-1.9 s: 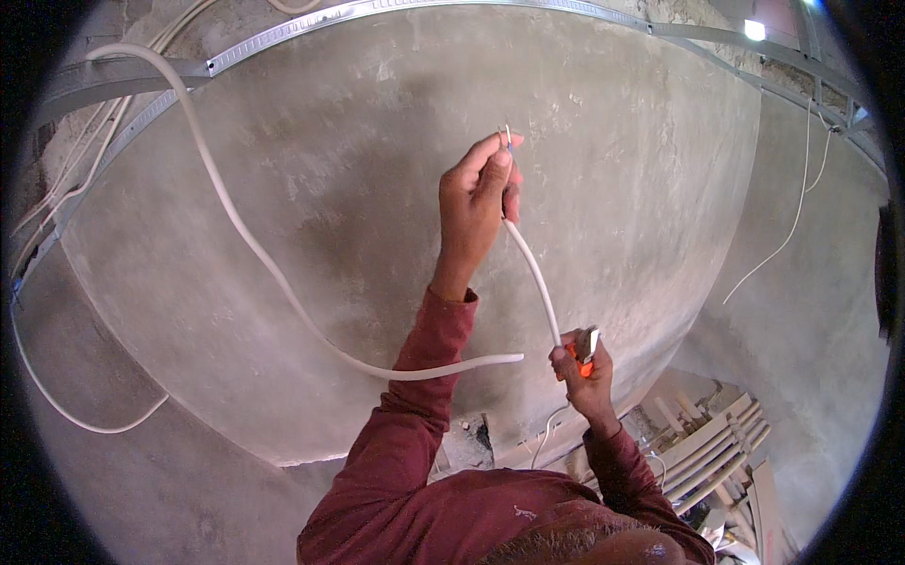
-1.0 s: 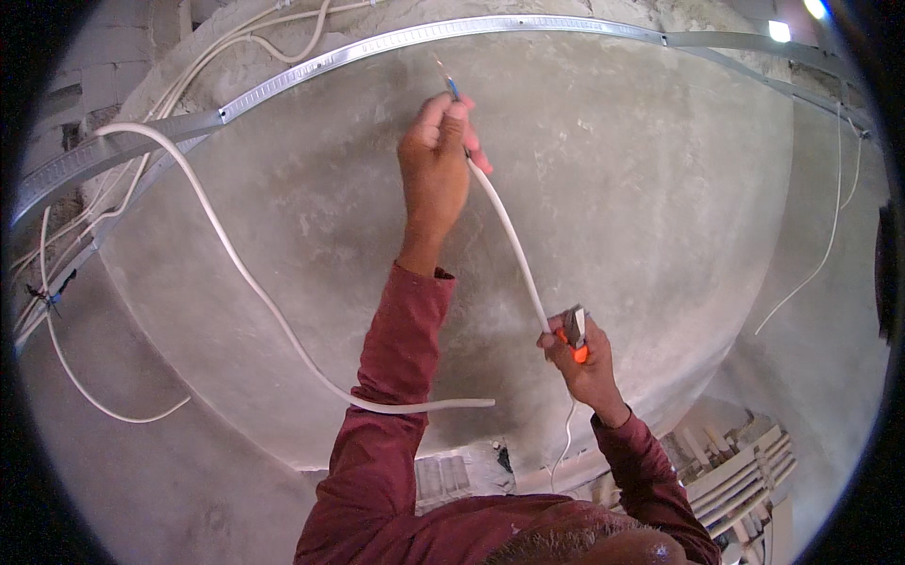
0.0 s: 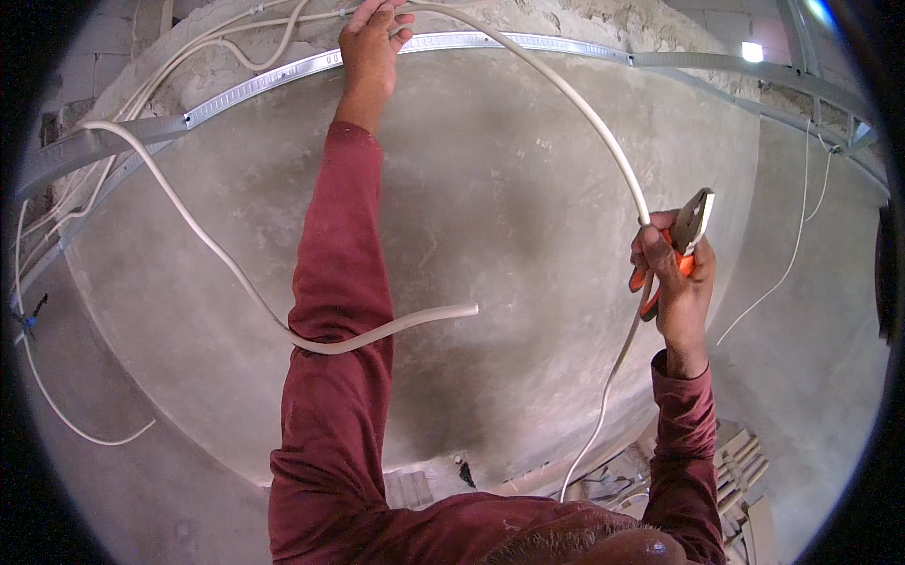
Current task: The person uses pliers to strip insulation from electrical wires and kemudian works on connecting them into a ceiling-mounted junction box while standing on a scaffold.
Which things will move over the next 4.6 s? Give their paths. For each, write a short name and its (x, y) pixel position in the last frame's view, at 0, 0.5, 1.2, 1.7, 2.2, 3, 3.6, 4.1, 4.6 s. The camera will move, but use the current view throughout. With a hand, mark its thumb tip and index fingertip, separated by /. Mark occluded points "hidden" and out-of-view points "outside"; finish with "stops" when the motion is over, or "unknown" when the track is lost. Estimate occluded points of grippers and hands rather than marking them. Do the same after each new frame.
orange-handled pliers: (679, 254) (655, 242) (665, 288) (669, 290) (667, 312) (622, 488) (599, 537) (606, 464) (604, 457)
white cable with stripped end: (554, 78) (571, 124) (525, 85) (524, 120) (465, 248) (520, 430) (575, 419) (601, 425) (527, 464)
left hand: (393, 8)/outside (503, 100)/(517, 63) (617, 202)/(612, 189) (621, 233)/(609, 215) (592, 291)/(585, 278) (500, 433)/(489, 443) (565, 420)/(564, 429) (597, 426)/(590, 433) (595, 434)/(586, 438)
right hand: (653, 232)/(649, 225) (629, 232)/(624, 225) (645, 270)/(641, 271) (652, 273)/(648, 272) (645, 299)/(643, 300) outside (588, 547)/(588, 542) (603, 487)/(598, 468) (606, 480)/(596, 466)

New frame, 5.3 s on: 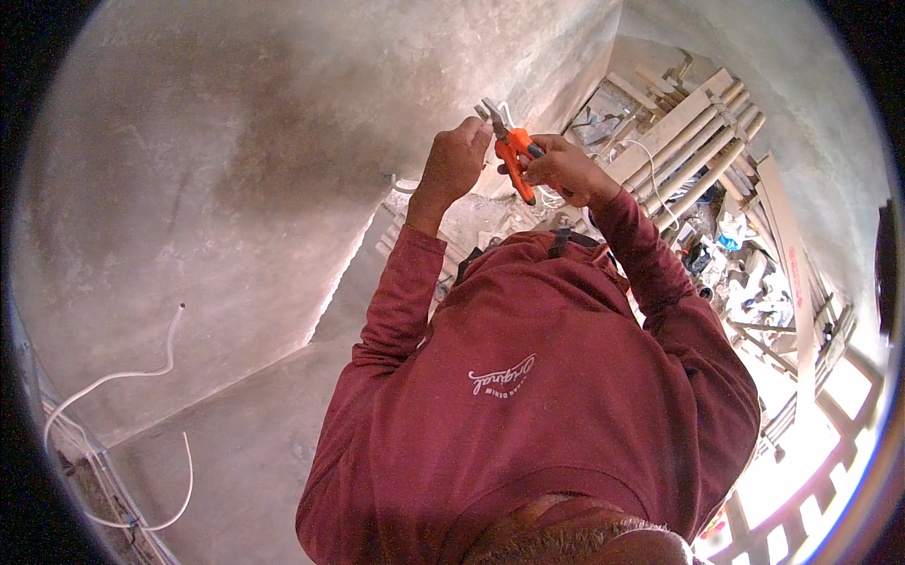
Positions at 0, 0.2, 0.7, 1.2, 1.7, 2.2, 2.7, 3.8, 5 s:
orange-handled pliers: (512, 145) (518, 146) (511, 144) (523, 166) (523, 163) (524, 155) (532, 153) (519, 162) (555, 135)
white cable with stripped end: (409, 189) (402, 182) (399, 161) (419, 164) (416, 167) (496, 135) (503, 122) (485, 152) (508, 177)
left hand: (487, 128)/(481, 134) (487, 129)/(481, 134) (490, 124)/(480, 124) (508, 138)/(498, 140) (506, 140)/(495, 141) (500, 132)/(492, 135) (500, 119)/(494, 121) (494, 134)/(483, 152) (525, 103)/(521, 129)
right hand: (525, 170)/(510, 160) (534, 173)/(513, 154) (509, 169)/(504, 146) (518, 186)/(510, 181) (516, 189)/(512, 183) (513, 178)/(517, 175) (529, 184)/(519, 166) (510, 187)/(505, 185) (546, 151)/(540, 147)

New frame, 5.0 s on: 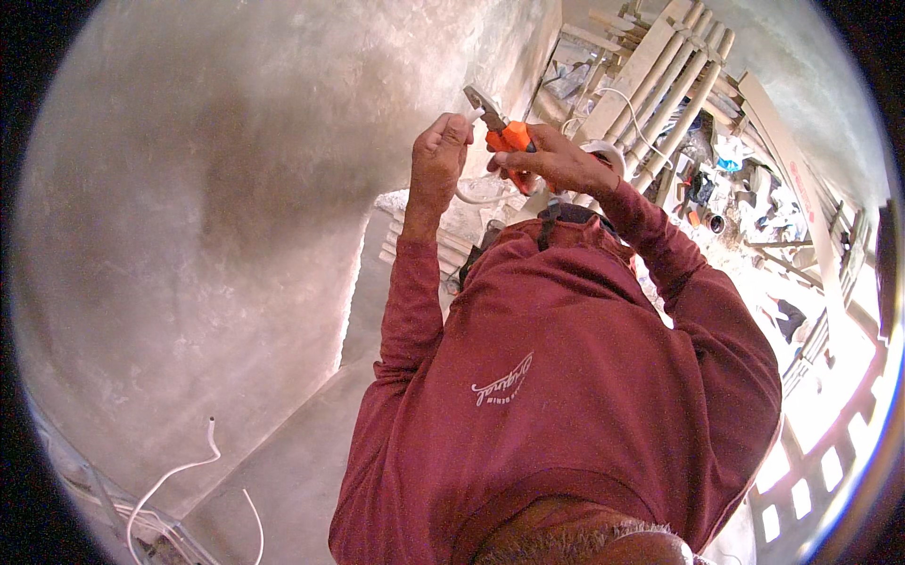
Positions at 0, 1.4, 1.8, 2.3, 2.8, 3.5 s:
orange-handled pliers: (505, 136) (558, 133) (700, 56) (697, 147) (587, 221) (599, 190)
white cable with stripped end: (465, 198) (440, 128) (419, 210) (454, 238) (426, 207) (482, 231)
left hand: (461, 116)/(467, 141) (444, 125)/(449, 135) (427, 172)/(440, 167) (452, 200)/(458, 195) (412, 186)/(417, 186) (496, 225)/(497, 227)
right hand: (498, 159)/(494, 151) (536, 147)/(534, 143) (698, 63)/(698, 68) (715, 128)/(712, 128) (581, 221)/(591, 235) (595, 173)/(603, 176)

